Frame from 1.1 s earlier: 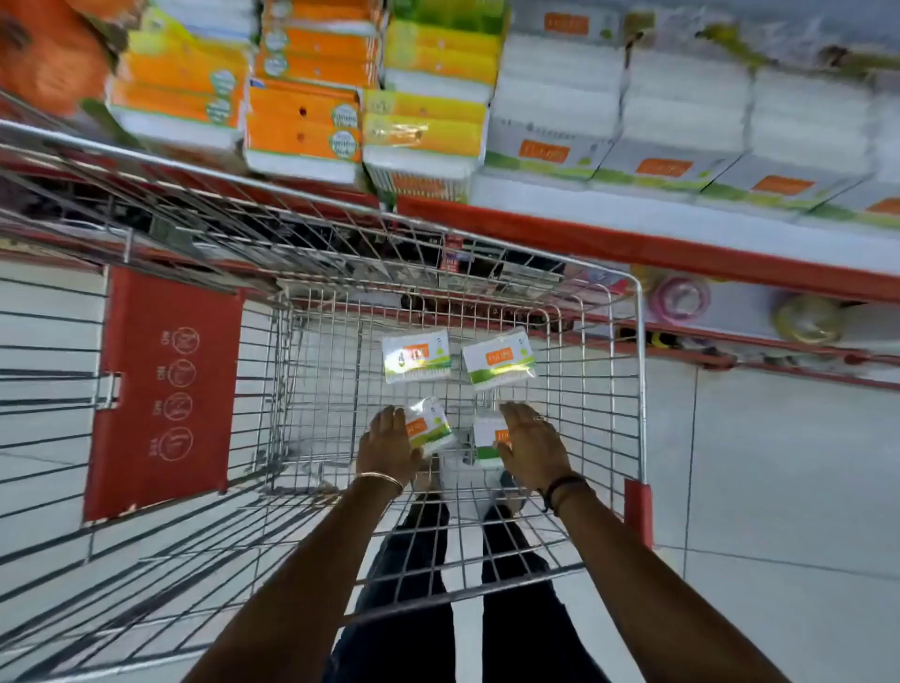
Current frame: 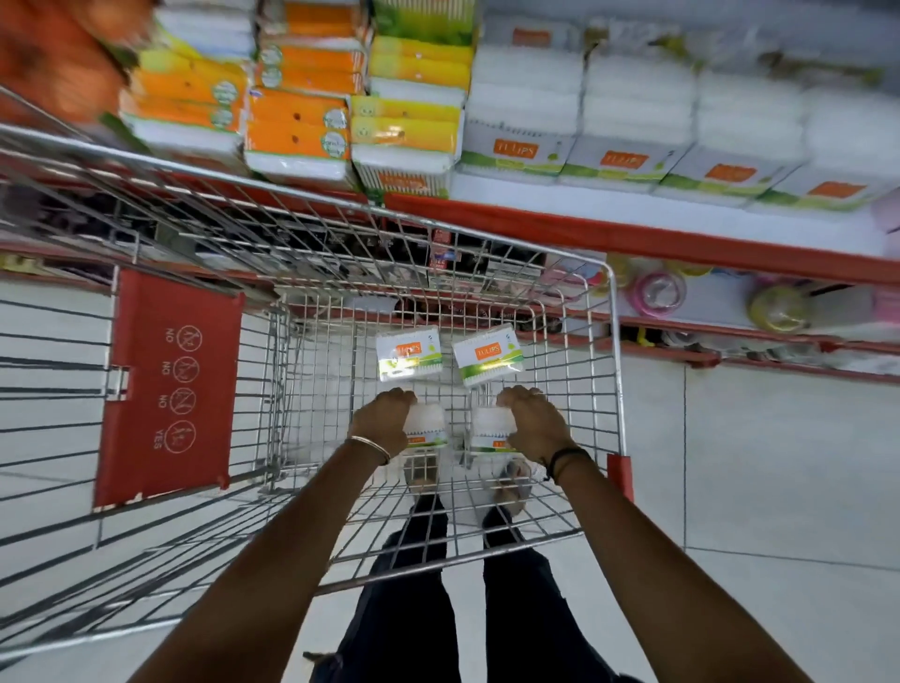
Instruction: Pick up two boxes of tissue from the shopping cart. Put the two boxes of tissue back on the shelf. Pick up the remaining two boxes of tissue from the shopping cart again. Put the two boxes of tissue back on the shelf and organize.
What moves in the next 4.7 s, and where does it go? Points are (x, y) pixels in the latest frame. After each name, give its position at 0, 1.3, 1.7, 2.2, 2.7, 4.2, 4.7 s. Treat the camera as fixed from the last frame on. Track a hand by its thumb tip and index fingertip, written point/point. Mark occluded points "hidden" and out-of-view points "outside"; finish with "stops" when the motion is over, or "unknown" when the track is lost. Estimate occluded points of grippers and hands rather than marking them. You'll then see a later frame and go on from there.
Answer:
white tissue box with orange and green label: (423, 427) (532, 167) (516, 166) stops
white tissue box with orange and green label: (491, 428) (608, 169) (626, 174) stops
white tissue box with orange and green label: (409, 353) (409, 353) (409, 353) (409, 353) (422, 355) (819, 229) (829, 183)
white tissue box with orange and green label: (488, 355) (488, 355) (488, 355) (488, 355) (474, 361) (888, 222) (855, 198)
left hand: (399, 434)/(411, 398) (470, 199)/(516, 139) (487, 207)/(506, 183) (411, 351)/(411, 323) (401, 377)/(397, 329) (727, 245)/(780, 173) (734, 196)/(777, 144)
right hand: (515, 438)/(501, 400) (651, 194)/(627, 138) (602, 215)/(601, 186) (503, 356)/(501, 329) (498, 363)/(482, 322) outside outside/(873, 163)

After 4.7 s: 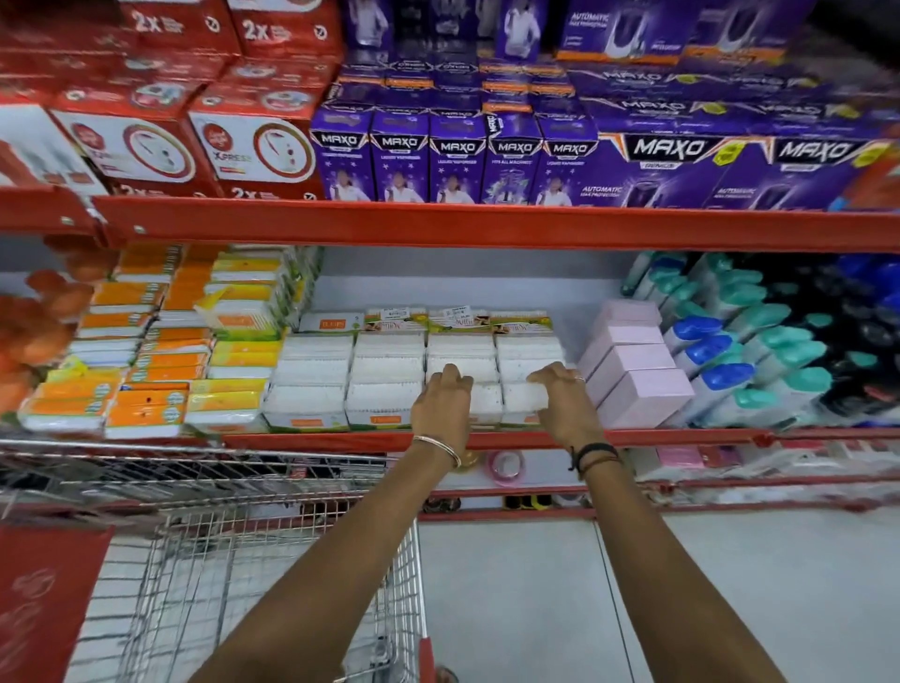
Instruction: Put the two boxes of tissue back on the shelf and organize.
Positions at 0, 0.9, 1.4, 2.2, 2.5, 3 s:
white tissue box with orange and green label: (304, 407) (304, 407) (295, 408) (265, 386) stops
white tissue box with orange and green label: (381, 404) (381, 404) (382, 405) (360, 405) stops
white tissue box with orange and green label: (481, 403) (464, 402) (445, 399) stops
left hand: (443, 412)/(464, 378) (443, 400)/(455, 411) (275, 426)/(310, 428) (330, 375)/(324, 342) (323, 373)/(324, 342) (400, 375)/(393, 339)
right hand: (557, 411)/(532, 379) (566, 398)/(529, 420) (416, 411)/(391, 435) (362, 365)/(379, 335) (364, 368)/(381, 339) (451, 372)/(473, 343)

